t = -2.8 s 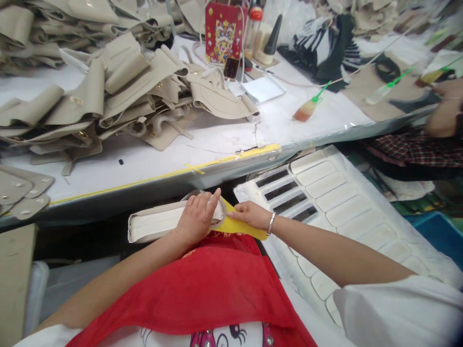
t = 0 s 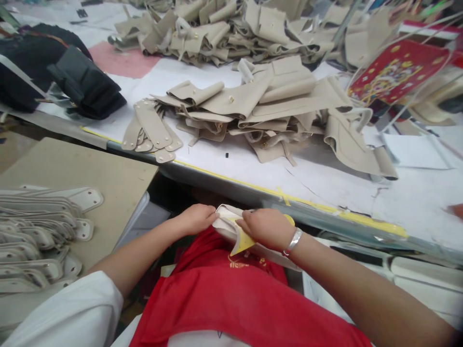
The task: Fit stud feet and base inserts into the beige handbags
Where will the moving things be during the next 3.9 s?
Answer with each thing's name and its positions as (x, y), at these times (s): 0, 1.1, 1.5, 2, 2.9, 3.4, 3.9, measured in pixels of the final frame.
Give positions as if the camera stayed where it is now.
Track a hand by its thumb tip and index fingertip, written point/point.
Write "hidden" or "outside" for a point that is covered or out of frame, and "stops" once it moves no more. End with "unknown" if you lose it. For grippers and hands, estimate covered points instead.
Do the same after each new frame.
yellow forked plastic tool: (250, 234) (264, 217) (242, 211) (233, 208) (239, 215) (248, 217) (257, 223)
left hand: (219, 215)/(211, 222) (225, 215)/(211, 218) (219, 212)/(223, 195) (216, 212)/(216, 193) (219, 214)/(223, 207) stops
right hand: (238, 221)/(248, 221) (255, 205)/(264, 212) (230, 197)/(241, 203) (217, 198)/(230, 199) (223, 203)/(234, 205) (231, 204)/(244, 208) (242, 206)/(255, 214)

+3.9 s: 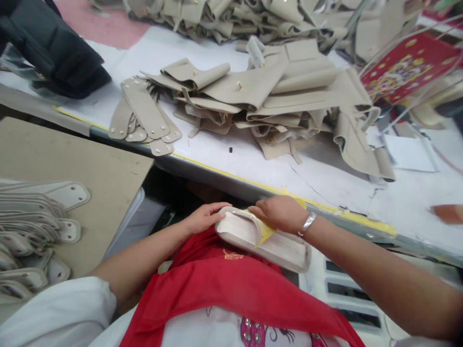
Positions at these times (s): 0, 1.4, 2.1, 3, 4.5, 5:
beige handbag: (263, 240) (262, 243) (269, 236) (260, 240) (274, 241) (277, 242)
yellow forked plastic tool: (267, 226) (237, 260) (240, 251) (220, 251) (212, 249) (256, 230)
left hand: (227, 214)/(232, 206) (214, 211)/(227, 210) (214, 200)/(235, 202) (204, 201)/(230, 205) (248, 218)/(246, 201) (260, 209)/(254, 197)
right hand: (251, 208)/(263, 215) (237, 261)/(231, 254) (245, 255)/(240, 254) (219, 245)/(216, 256) (214, 242)/(208, 247) unknown

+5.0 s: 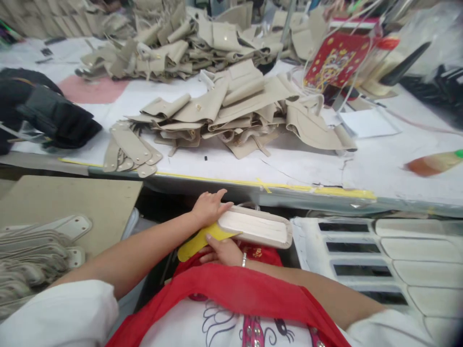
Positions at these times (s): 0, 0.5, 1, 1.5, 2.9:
beige handbag: (252, 226) (246, 227) (242, 227) (244, 230) (237, 229)
yellow forked plastic tool: (234, 219) (267, 194) (298, 170) stops
left hand: (229, 199)/(227, 192) (206, 212)/(211, 204) (208, 214)/(212, 201) (234, 243)/(238, 211) (209, 232)/(224, 208)

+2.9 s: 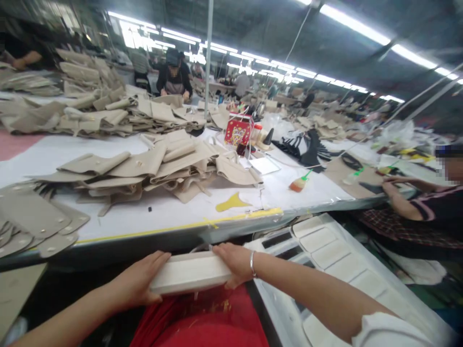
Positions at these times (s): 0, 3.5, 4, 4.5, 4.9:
beige handbag: (190, 273) hidden hidden (203, 248) (203, 248)
beige studded base panel: (30, 212) outside outside (172, 290) (188, 271)
left hand: (158, 291)/(174, 254) outside outside (149, 285)/(150, 281) (174, 263)/(172, 264)

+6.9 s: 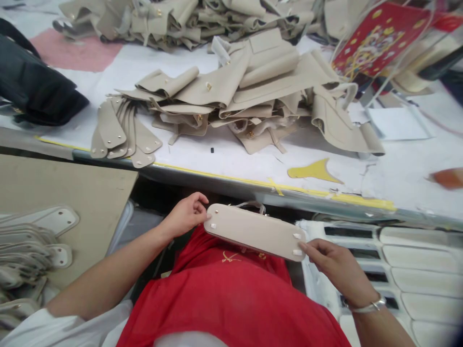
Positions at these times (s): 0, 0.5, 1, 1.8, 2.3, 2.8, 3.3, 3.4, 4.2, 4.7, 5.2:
beige handbag: (252, 245) (239, 240) (238, 236) (238, 235) (238, 234) (245, 237) (254, 241) stops
left hand: (209, 215)/(206, 205) (218, 219)/(210, 207) (295, 266)/(303, 231) (299, 262)/(302, 236) (298, 262)/(302, 235) (286, 251)/(286, 217) (214, 217)/(206, 221) (214, 216)/(205, 220) (208, 216)/(202, 219) stops
right hand: (298, 241)/(305, 256) (305, 246)/(309, 257) (309, 247)/(311, 256) (307, 245)/(313, 257) (307, 247)/(312, 256) (307, 243)/(314, 256) (299, 240)/(305, 245) (297, 239)/(304, 245) (206, 233)/(214, 206) stops

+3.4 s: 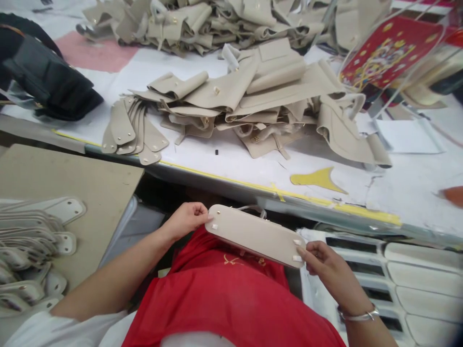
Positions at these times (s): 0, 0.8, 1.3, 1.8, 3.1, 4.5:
left hand: (215, 217)/(206, 220) (210, 217)/(203, 219) (207, 217)/(200, 220) (206, 218)/(200, 220) (240, 246)/(246, 217) (237, 252)/(248, 221)
right hand: (298, 247)/(305, 254) (207, 233)/(216, 207) (205, 234)/(213, 207) (206, 232)/(212, 207) (258, 255)/(263, 223) (255, 261)/(260, 226)

